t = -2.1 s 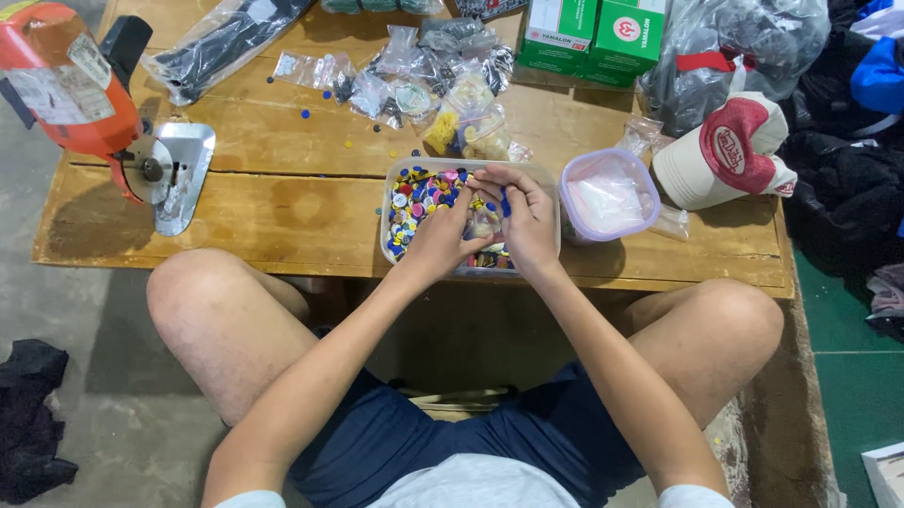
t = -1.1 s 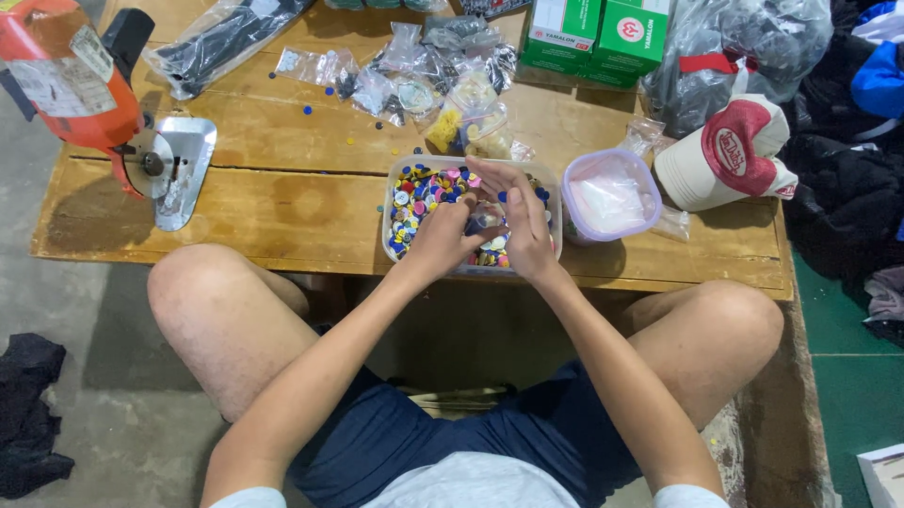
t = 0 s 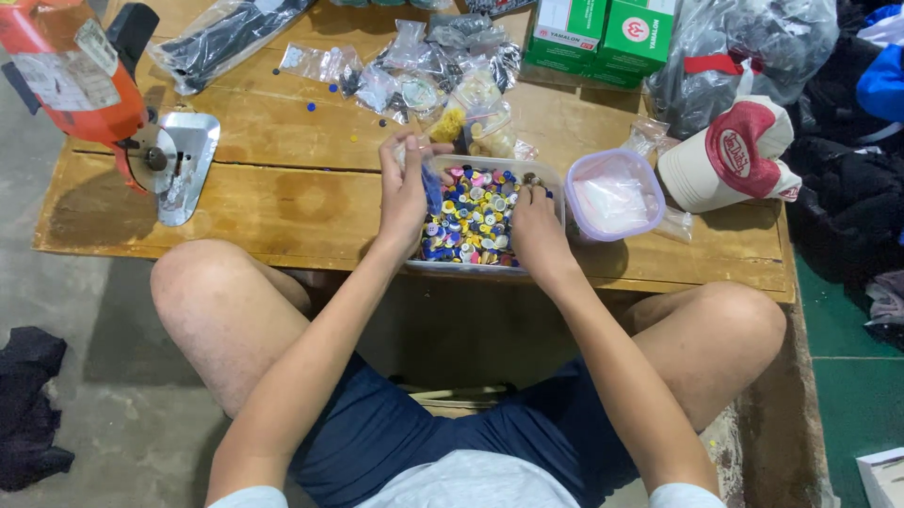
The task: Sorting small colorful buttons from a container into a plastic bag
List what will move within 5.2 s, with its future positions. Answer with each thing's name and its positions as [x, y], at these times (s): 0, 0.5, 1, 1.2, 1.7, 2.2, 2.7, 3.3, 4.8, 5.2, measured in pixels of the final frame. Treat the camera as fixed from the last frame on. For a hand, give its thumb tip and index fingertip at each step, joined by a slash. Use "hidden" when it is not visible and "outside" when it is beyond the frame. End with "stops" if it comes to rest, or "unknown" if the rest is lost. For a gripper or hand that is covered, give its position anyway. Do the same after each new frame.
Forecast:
small clear plastic bag of blue buttons: [427, 176] [462, 210] [458, 206] [456, 199] [458, 201] [463, 204] [453, 196] [454, 196] [455, 203] [461, 215]
left hand: [407, 139]/[409, 132] [476, 220]/[471, 211] [471, 215]/[471, 205] [472, 208]/[475, 197] [470, 202]/[475, 186] [474, 204]/[478, 197] [472, 198]/[474, 181] [471, 193]/[476, 182] [459, 210]/[464, 192] [458, 226]/[468, 208]
right hand: [526, 219]/[524, 194] [501, 211]/[492, 196] [488, 212]/[478, 201] [489, 205]/[481, 194] [494, 196]/[492, 184] [488, 202]/[483, 191] [496, 184]/[496, 173] [488, 190]/[475, 175] [492, 223]/[488, 210] [494, 226]/[492, 216]

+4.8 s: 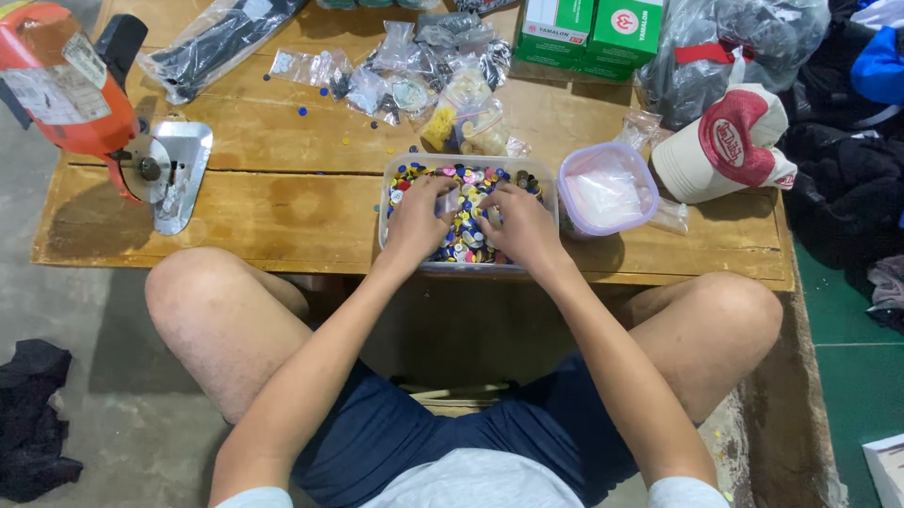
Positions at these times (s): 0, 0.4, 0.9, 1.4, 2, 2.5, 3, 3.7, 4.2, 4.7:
small clear plastic bag of blue buttons: [448, 202] [454, 213] [459, 219] [460, 223] [463, 225] [459, 216] [447, 193] stops
left hand: [452, 209]/[456, 190] [452, 224]/[462, 206] [460, 228]/[468, 213] [459, 236]/[467, 217] [460, 234]/[470, 215] [460, 224]/[468, 211] [467, 193]/[470, 186] [472, 192]/[472, 183] [467, 184]/[471, 179] [475, 191]/[474, 181]
right hand: [485, 220]/[481, 207] [488, 223]/[486, 213] [490, 209]/[489, 203] [493, 225]/[486, 219] [488, 237]/[480, 230] [481, 218]/[481, 209] [481, 194]/[481, 181] [482, 195]/[482, 176] [484, 186]/[485, 174] [481, 188]/[481, 177]

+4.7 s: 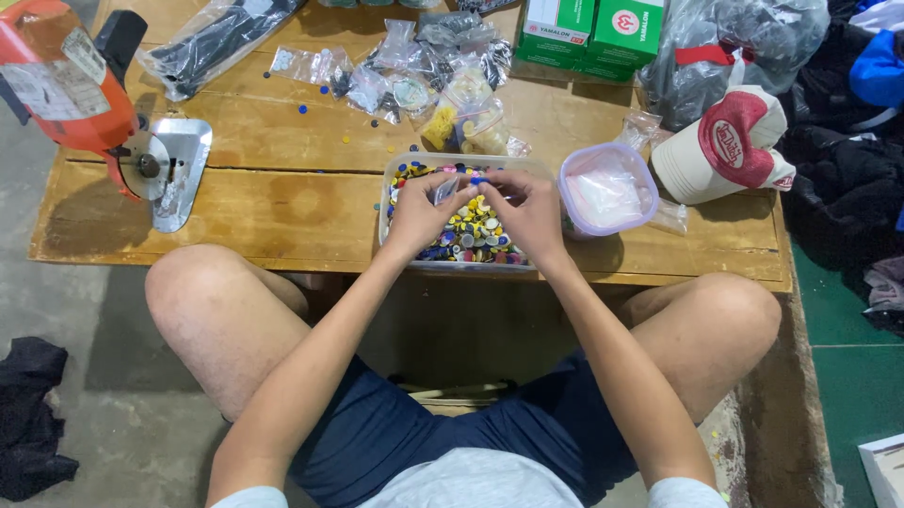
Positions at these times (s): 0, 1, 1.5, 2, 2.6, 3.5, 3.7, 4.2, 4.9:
small clear plastic bag of blue buttons: [445, 189] [442, 208] [444, 204] [443, 192] [443, 192] [447, 206] [453, 214] [447, 203] [439, 190]
left hand: [476, 190]/[475, 179] [444, 214]/[434, 211] [466, 202]/[454, 210] [462, 185]/[461, 192] [453, 183]/[464, 179] [449, 210]/[456, 197] [454, 221]/[463, 204] [462, 202]/[463, 196] [473, 186]/[474, 176]
right hand: [482, 186]/[482, 175] [513, 227]/[516, 213] [490, 207]/[479, 200] [488, 198]/[474, 183] [484, 191]/[475, 182] [479, 215]/[475, 198] [473, 217]/[468, 199] [477, 203]/[469, 190] [480, 186]/[478, 175]

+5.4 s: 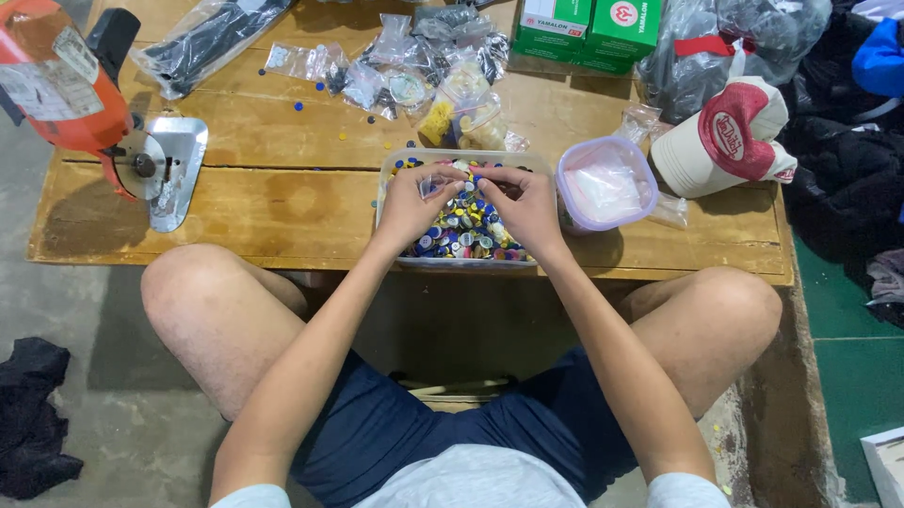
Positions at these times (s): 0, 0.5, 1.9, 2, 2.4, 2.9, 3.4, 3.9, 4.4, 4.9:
small clear plastic bag of blue buttons: [432, 186] [434, 186] [450, 201] [450, 201] [453, 200] [454, 193] [458, 190] [476, 174] [476, 173] [468, 178]
left hand: [456, 181]/[467, 169] [460, 183]/[464, 172] [479, 216]/[474, 171] [477, 217]/[475, 169] [478, 220]/[478, 166] [475, 215]/[471, 170] [478, 205]/[478, 178] [481, 203]/[482, 185] [480, 189]/[482, 167] [470, 184]/[474, 172]
right hand: [479, 179]/[474, 167] [472, 185]/[472, 172] [467, 201]/[451, 194] [469, 201]/[452, 195] [467, 199]/[450, 190] [461, 196]/[465, 179] [471, 190]/[473, 183] [498, 167]/[517, 130] [499, 166]/[502, 153] [499, 166]/[493, 164]

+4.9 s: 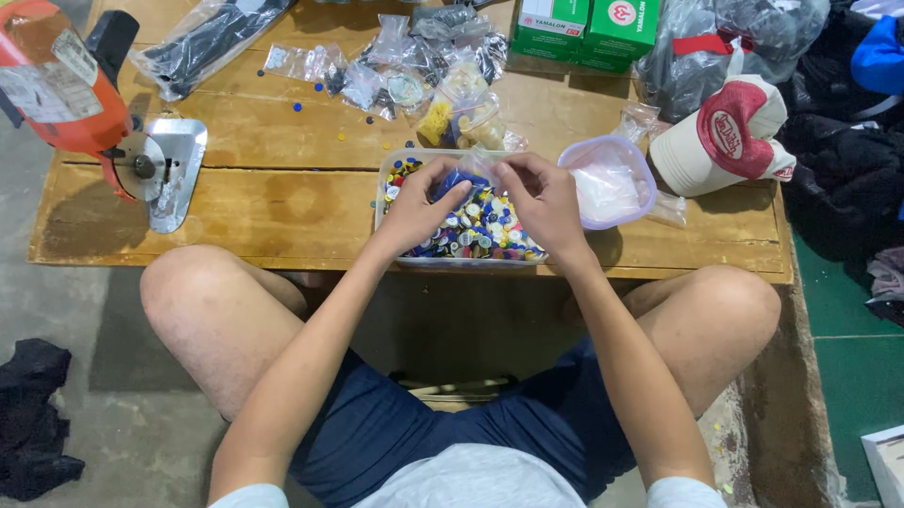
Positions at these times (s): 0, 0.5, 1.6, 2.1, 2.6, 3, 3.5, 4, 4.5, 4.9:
small clear plastic bag of blue buttons: [466, 178] [462, 186] stops
left hand: [468, 183]/[472, 171] [476, 196]/[476, 182] [481, 219]/[478, 192] [478, 213]/[480, 192] [478, 214]/[482, 165] [479, 206]/[479, 187] [474, 198]/[471, 193] [474, 201]/[472, 184] [477, 198]/[477, 192] [480, 199]/[479, 201]
right hand: [497, 165]/[490, 164] [495, 184]/[477, 176] [485, 189]/[482, 182] [483, 200]/[476, 190] [484, 201]/[481, 190] [487, 181]/[489, 175] [524, 182]/[495, 184] [500, 196]/[481, 187] [493, 193]/[479, 182] [499, 196]/[476, 191]

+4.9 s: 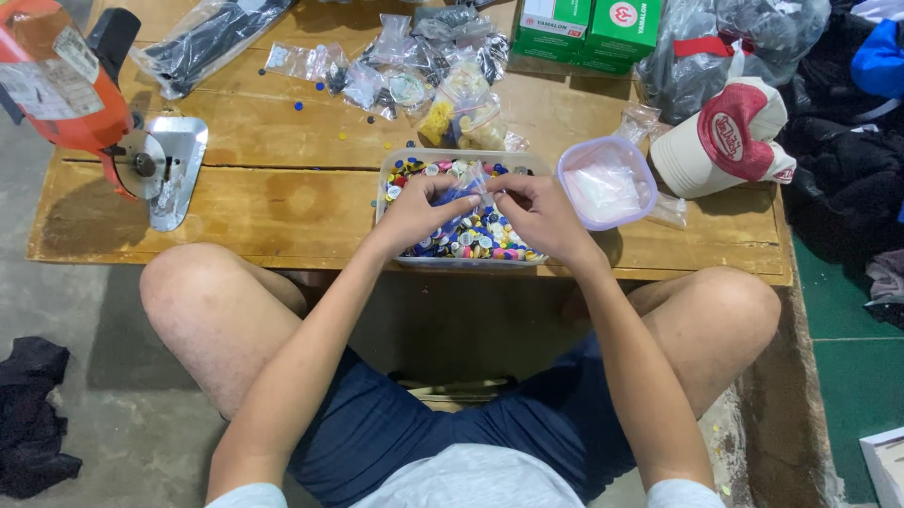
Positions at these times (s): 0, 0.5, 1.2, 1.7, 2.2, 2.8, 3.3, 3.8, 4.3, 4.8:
small clear plastic bag of blue buttons: [460, 189] [462, 192] [459, 197] [422, 185] [449, 202] [427, 186] [429, 181] [439, 195] [437, 198] [437, 185]
left hand: [482, 197]/[481, 200] [478, 201]/[479, 192] [476, 210]/[472, 193] [448, 159]/[449, 168] [474, 198]/[483, 198] [446, 155]/[456, 170] [444, 163]/[452, 168] [451, 205]/[448, 197] [446, 206]/[444, 198] [454, 189]/[459, 181]
right hand: [501, 195]/[478, 190] [496, 208]/[481, 198] [496, 206]/[494, 194] [500, 213]/[497, 215] [471, 206]/[452, 192] [494, 194]/[495, 159] [473, 204]/[462, 192] [483, 193]/[476, 189] [466, 206]/[459, 198] [470, 190]/[465, 184]

